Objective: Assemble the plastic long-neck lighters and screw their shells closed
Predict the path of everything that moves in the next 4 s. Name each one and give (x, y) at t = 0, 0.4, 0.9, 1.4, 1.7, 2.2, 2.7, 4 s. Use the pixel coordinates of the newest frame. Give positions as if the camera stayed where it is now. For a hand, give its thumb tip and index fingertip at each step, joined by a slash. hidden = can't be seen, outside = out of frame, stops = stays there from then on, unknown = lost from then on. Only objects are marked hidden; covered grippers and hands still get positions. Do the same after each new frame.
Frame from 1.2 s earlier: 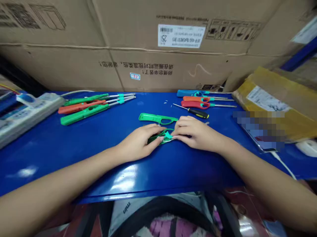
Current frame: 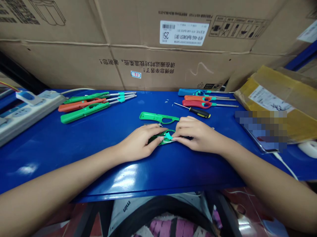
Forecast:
left hand: (164, 138)/(170, 131) (163, 138)/(172, 132) (163, 138)/(171, 133) (166, 140)/(166, 138) (165, 139)/(165, 136) (165, 138)/(164, 134) (164, 135)/(162, 130) (163, 134)/(166, 129)
right hand: (174, 139)/(173, 141) (173, 142)/(172, 143) (172, 142)/(172, 144) (171, 145)/(169, 134) (173, 141)/(174, 136) (174, 139)/(174, 137) (185, 139)/(185, 136) (183, 133)/(183, 135)

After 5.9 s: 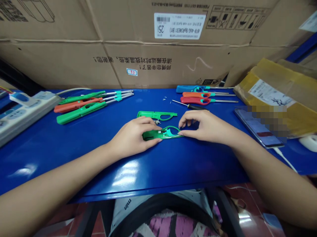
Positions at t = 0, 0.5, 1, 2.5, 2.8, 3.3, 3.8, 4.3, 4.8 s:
small clear gas tank: (156, 121) hidden hidden hidden hidden hidden (149, 122) (153, 132) (152, 136)
left hand: (161, 139)/(163, 131) (163, 140)/(165, 134) (163, 141)/(165, 135) (161, 143)/(171, 139) (160, 142)/(171, 139) (160, 143)/(172, 139) (152, 124)/(152, 120) (155, 136)/(161, 132) (154, 139)/(161, 136)
right hand: (179, 133)/(182, 130) (168, 143)/(165, 140) (168, 142)/(167, 139) (175, 140)/(174, 138) (181, 135)/(176, 135) (176, 136)/(174, 134) (169, 142)/(168, 142) (170, 137)/(171, 139) (169, 135)/(168, 138)

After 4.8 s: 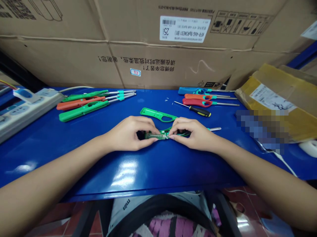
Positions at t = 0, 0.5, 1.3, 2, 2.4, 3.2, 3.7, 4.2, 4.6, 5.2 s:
small clear gas tank: (155, 136) (154, 128) (154, 135) (155, 137) stops
left hand: (156, 139)/(163, 137) (157, 132)/(157, 129) (160, 139)/(163, 136) (161, 139)/(163, 137) (162, 140)/(163, 138) stops

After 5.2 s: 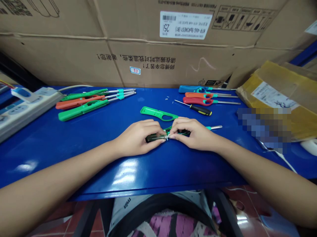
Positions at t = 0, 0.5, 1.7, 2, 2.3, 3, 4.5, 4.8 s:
small clear gas tank: (156, 138) (156, 137) (157, 136) (156, 135) (156, 136) (157, 130) (159, 130) (159, 131)
left hand: (164, 141)/(165, 139) (163, 140)/(165, 138) (163, 139)/(166, 134) (163, 139)/(165, 135) (163, 139)/(166, 135) (163, 132)/(169, 126) (162, 135)/(168, 124) (163, 131)/(167, 123)
right hand: (171, 136)/(172, 139) (171, 137)/(172, 139) (172, 138)/(171, 139) (172, 136)/(170, 137) (171, 136)/(171, 138) (170, 134)/(170, 128) (168, 137)/(164, 127) (170, 131)/(169, 126)

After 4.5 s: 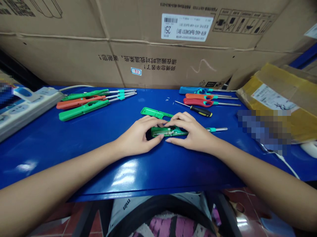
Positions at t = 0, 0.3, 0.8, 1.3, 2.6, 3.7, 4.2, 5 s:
left hand: (163, 135)/(169, 124) (164, 132)/(168, 124) (163, 134)/(170, 130) (162, 135)/(171, 132) (163, 141)/(169, 140) (163, 142)/(170, 138) (161, 138)/(168, 131) (164, 138)/(169, 131)
right hand: (169, 138)/(164, 128) (171, 132)/(170, 127) (172, 132)/(170, 132) (170, 134)/(171, 133) (182, 135)/(178, 133) (177, 135)/(176, 136) (173, 135)/(173, 134) (172, 135)/(175, 136)

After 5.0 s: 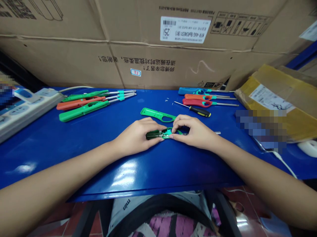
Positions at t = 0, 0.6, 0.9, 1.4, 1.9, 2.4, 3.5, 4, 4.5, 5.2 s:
green long-neck lighter body: (168, 134) (168, 133) (168, 133) (168, 133) (168, 135) (168, 135) (167, 133) (166, 132) (166, 131) (167, 125)
green lighter shell half: (159, 115) (160, 115) (161, 117) (166, 120) (165, 130) (164, 132) (163, 131) (162, 131) (162, 131) (163, 125)
left hand: (163, 138)/(168, 131) (151, 117)/(149, 108) (150, 119)/(145, 112) (159, 120)/(161, 119) (157, 138)/(160, 129) (156, 139)/(158, 131) (152, 137)/(155, 131) (161, 136)/(161, 133) (161, 135)/(162, 134) (161, 125)/(161, 125)
right hand: (170, 135)/(174, 135) (180, 119)/(178, 116) (178, 123)/(179, 122) (186, 124)/(188, 124) (188, 136)/(186, 134) (185, 137)/(186, 136) (182, 135)/(186, 132) (170, 134)/(167, 131) (170, 132)/(168, 130) (179, 126)/(179, 124)

